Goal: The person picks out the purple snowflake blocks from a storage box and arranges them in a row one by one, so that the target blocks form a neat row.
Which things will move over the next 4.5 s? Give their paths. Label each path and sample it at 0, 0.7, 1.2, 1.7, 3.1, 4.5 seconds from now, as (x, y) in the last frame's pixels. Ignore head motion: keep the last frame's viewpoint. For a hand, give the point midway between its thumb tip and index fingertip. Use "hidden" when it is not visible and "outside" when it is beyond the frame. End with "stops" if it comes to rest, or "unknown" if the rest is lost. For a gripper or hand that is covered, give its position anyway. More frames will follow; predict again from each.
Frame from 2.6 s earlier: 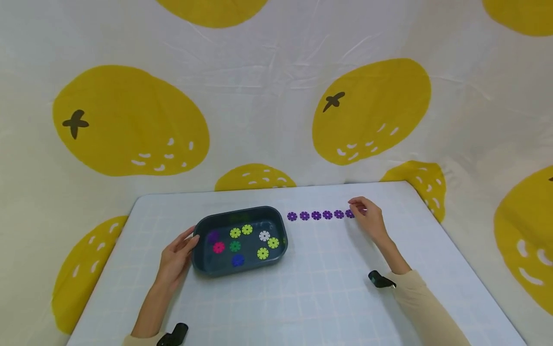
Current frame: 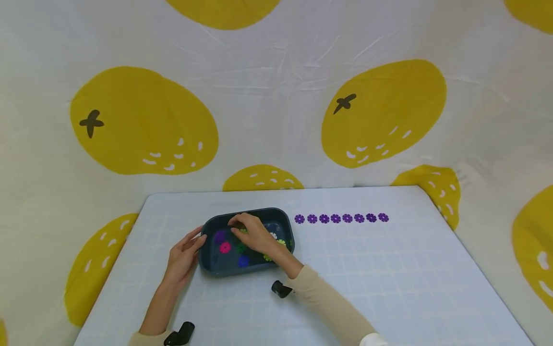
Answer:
purple snowflake block: (220, 235) (220, 235) (221, 238) (225, 239) (257, 228) (321, 207)
right hand: (227, 229) (218, 237) (218, 242) (219, 248) (255, 230) (323, 207)

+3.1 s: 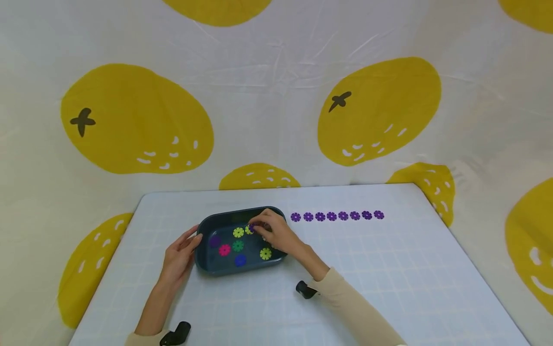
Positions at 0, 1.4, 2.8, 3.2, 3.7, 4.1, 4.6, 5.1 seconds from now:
purple snowflake block: (253, 227) (317, 205) (377, 211) (387, 213) stops
right hand: (251, 229) (319, 205) (382, 211) (392, 212) (397, 212) (396, 214) (391, 212) (376, 210)

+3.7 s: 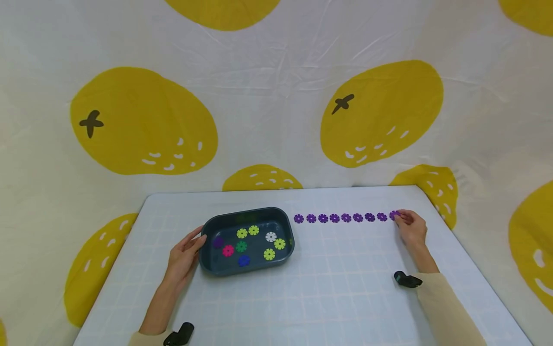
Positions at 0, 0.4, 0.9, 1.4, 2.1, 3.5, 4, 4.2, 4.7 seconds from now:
right hand: (400, 214) (399, 215) (394, 213) (379, 212) (347, 210) (271, 219) (249, 227) (240, 229) (223, 236)

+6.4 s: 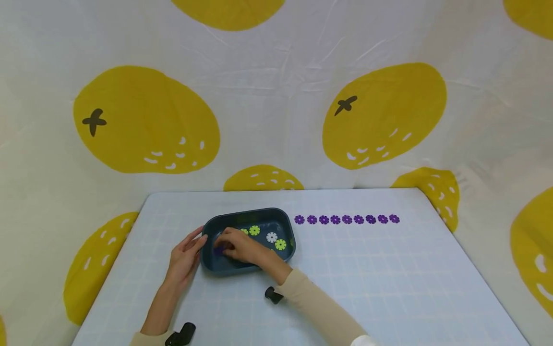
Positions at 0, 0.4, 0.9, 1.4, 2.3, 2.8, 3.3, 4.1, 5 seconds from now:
purple snowflake block: (220, 249) (225, 241) (236, 230) (249, 223) (298, 204) (321, 204) (345, 203) (381, 206) (406, 214)
right hand: (215, 252) (217, 247) (233, 232) (248, 225) (298, 205) (323, 203) (347, 204) (385, 206) (412, 212)

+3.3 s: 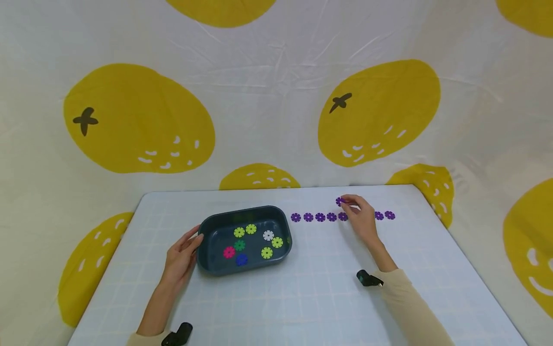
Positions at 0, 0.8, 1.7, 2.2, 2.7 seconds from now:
purple snowflake block: (340, 201) (377, 203) (401, 210) (402, 214) (402, 215)
right hand: (343, 202) (381, 203) (407, 209) (409, 215) (412, 213)

